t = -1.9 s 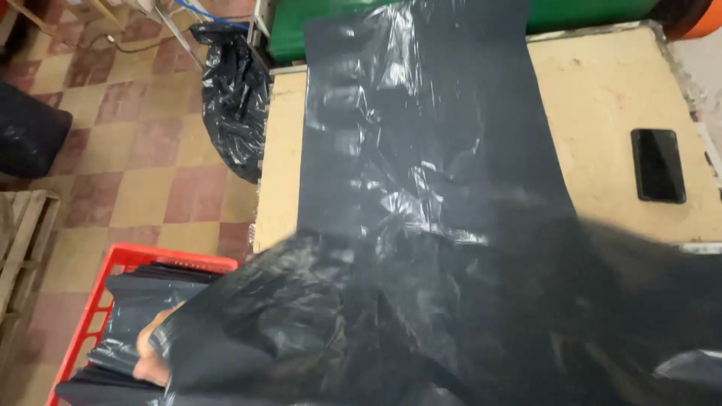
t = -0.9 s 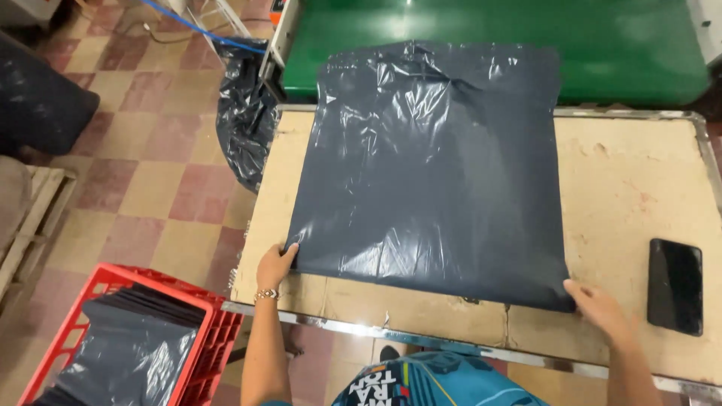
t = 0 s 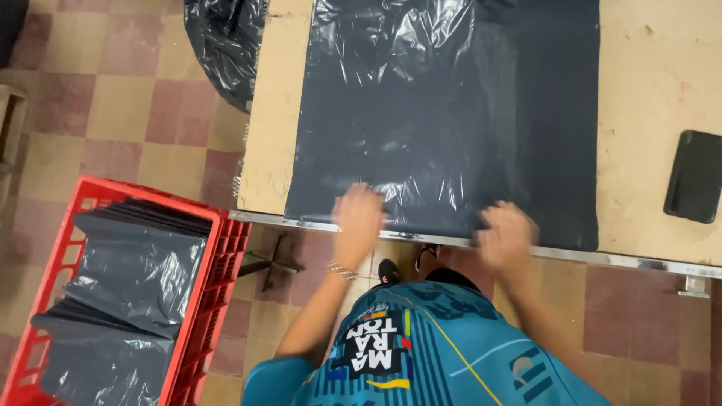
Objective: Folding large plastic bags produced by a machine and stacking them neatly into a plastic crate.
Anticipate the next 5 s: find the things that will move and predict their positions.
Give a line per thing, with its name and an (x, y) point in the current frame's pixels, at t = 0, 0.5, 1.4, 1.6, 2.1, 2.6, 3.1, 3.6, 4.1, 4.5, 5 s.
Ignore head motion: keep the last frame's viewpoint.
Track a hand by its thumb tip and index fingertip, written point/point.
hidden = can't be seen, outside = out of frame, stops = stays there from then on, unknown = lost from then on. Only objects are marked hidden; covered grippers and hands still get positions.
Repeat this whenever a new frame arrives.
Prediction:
large black plastic bag: (449, 113) (451, 99) (453, 91) (453, 86) (460, 84) (460, 112) (451, 120) (451, 117) (456, 99) (458, 124) (448, 145)
left hand: (387, 214)/(382, 198) (364, 174)/(339, 146) (417, 55)/(409, 27) (408, 41)/(391, 11) (431, 38)/(421, 17) (379, 59)/(362, 57) (290, 67)/(289, 45) (379, 42)/(368, 14) (316, 0)/outside (301, 115)/(305, 118) (307, 180)/(312, 179)
right hand: (479, 230)/(483, 212) (522, 180)/(556, 155) (472, 72)/(484, 41) (484, 40)/(491, 10) outside (594, 49)/(587, 47) (598, 72)/(580, 67) (524, 58)/(533, 24) (612, 13)/(621, 6) (638, 145)/(624, 125) (593, 190)/(579, 196)

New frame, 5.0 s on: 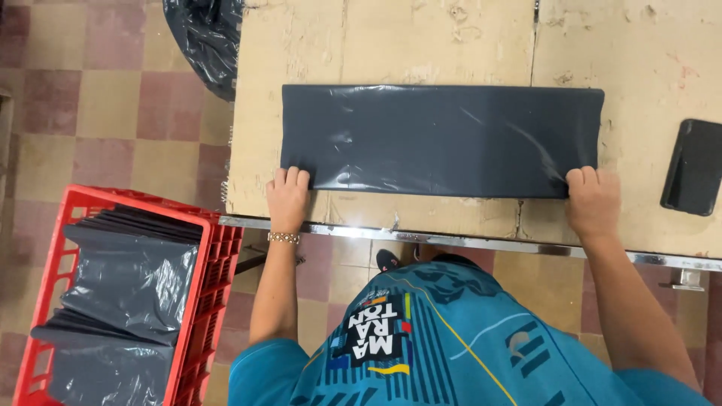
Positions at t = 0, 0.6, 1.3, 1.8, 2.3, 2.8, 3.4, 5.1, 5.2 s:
large black plastic bag: (440, 141) (450, 132) (451, 126) (442, 137) (436, 170) (507, 177) (523, 175) (459, 215) (432, 214)
left hand: (297, 183)/(302, 181) (387, 173)/(374, 136) (406, 113)/(386, 73) (339, 179)/(318, 141) (379, 228)/(370, 226) (413, 147)/(414, 154) (427, 149)/(422, 145) (430, 159)/(423, 135) (388, 210)/(383, 182)
right hand: (592, 183)/(577, 189) (445, 183)/(461, 139) (464, 110)/(491, 74) (530, 153)/(556, 129) (375, 229)/(377, 206) (498, 221)/(477, 215) (487, 225)/(480, 222) unknown

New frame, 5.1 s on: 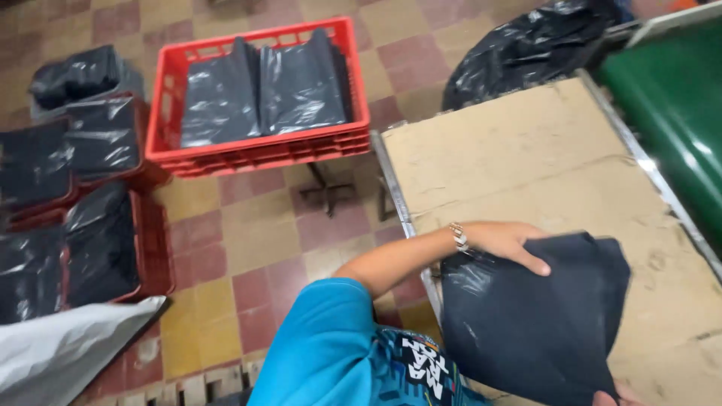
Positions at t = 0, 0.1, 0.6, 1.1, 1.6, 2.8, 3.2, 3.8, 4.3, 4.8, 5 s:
large black plastic bag: (532, 316) (502, 300) (331, 134) (286, 61) (285, 77) (321, 78) stops
left hand: (548, 276)/(561, 263) (497, 253)/(512, 242) (260, 99)/(256, 84) (247, 20)/(246, 21) (281, 51)/(261, 28) (328, 44)/(307, 33) (435, 161)/(439, 135) (609, 244)/(606, 237) (679, 207)/(666, 218) (667, 164)/(637, 179) (625, 183)/(623, 189)

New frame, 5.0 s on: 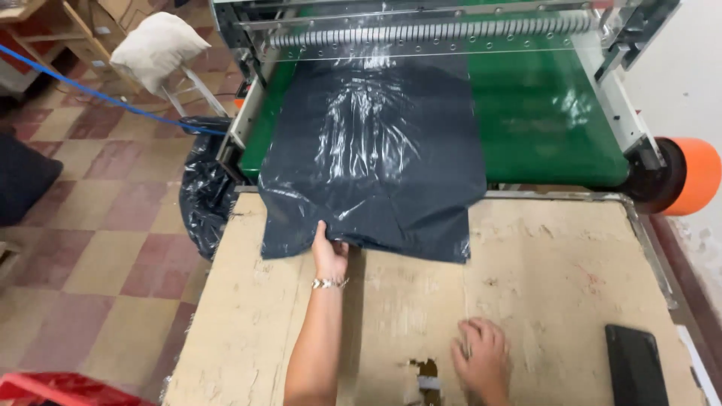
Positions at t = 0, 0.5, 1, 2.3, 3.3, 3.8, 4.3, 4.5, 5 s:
large black plastic bag: (372, 147) (349, 264) (359, 312) (384, 261) (378, 290) (379, 288) (382, 284) (382, 290) (388, 319)
left hand: (323, 220)/(328, 223) (170, 388)/(173, 388) (208, 246)/(183, 294) (227, 360)/(224, 361) (309, 376)/(295, 339) (330, 264)/(320, 241) (340, 236)/(332, 214) (355, 240)/(349, 217) (321, 236)/(317, 222)
right hand: (456, 341)/(463, 323) (488, 327)/(472, 335) outside (510, 383)/(528, 362) (413, 378)/(429, 348) (404, 283)/(417, 259) (468, 196)/(502, 187) (473, 189)/(493, 185) (484, 262)/(481, 259)

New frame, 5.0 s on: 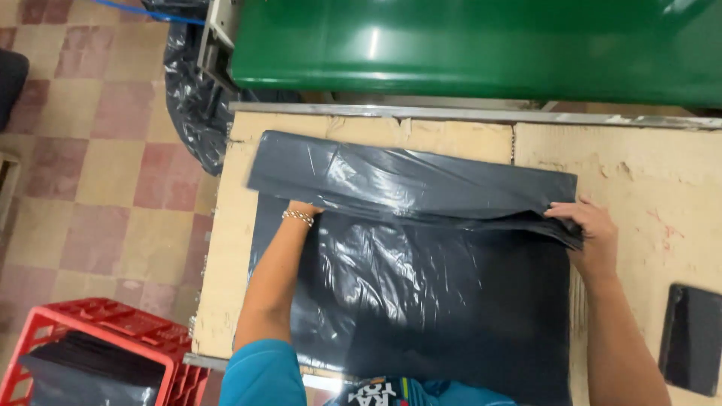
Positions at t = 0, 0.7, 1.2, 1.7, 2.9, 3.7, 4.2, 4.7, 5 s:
large black plastic bag: (417, 259) (421, 284) (417, 280) (414, 301) (418, 286) (417, 277) (414, 290) (425, 345) (460, 328)
left hand: (343, 173)/(336, 151) (309, 179)/(298, 155) (286, 173)/(281, 165) (229, 280)/(237, 273) (315, 278)/(290, 254) (308, 261)/(286, 227) (313, 335)/(310, 330) (368, 291)/(377, 306) (376, 301)/(373, 304)
right hand: (553, 219)/(550, 214) (494, 218)/(488, 199) (530, 188)/(531, 179) (584, 297)/(577, 304) (470, 301)/(504, 276) (509, 259)/(530, 236) (344, 352)/(347, 317) (427, 382)/(418, 370) (447, 396)/(447, 378)

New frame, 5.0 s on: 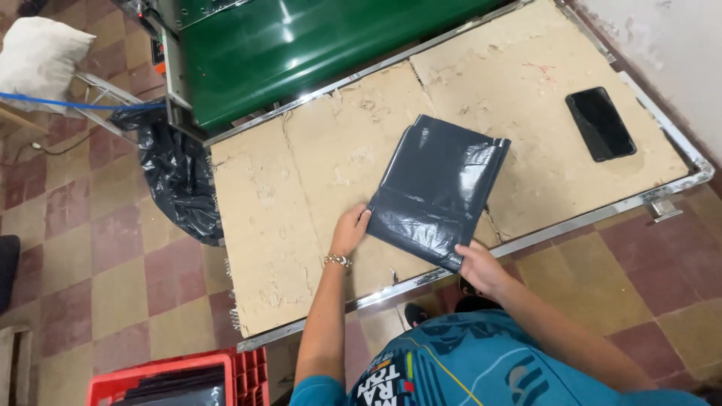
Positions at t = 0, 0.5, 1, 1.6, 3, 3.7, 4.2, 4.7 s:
large black plastic bag: (438, 192) (448, 191) (457, 198) (359, 302) outside outside outside outside
left hand: (370, 210)/(371, 217) (380, 217)/(377, 225) (410, 177)/(395, 166) (331, 336)/(312, 329) outside outside outside outside
right hand: (453, 243)/(448, 234) (468, 233)/(467, 237) (497, 221)/(498, 210) (382, 222)/(377, 203) outside outside unknown

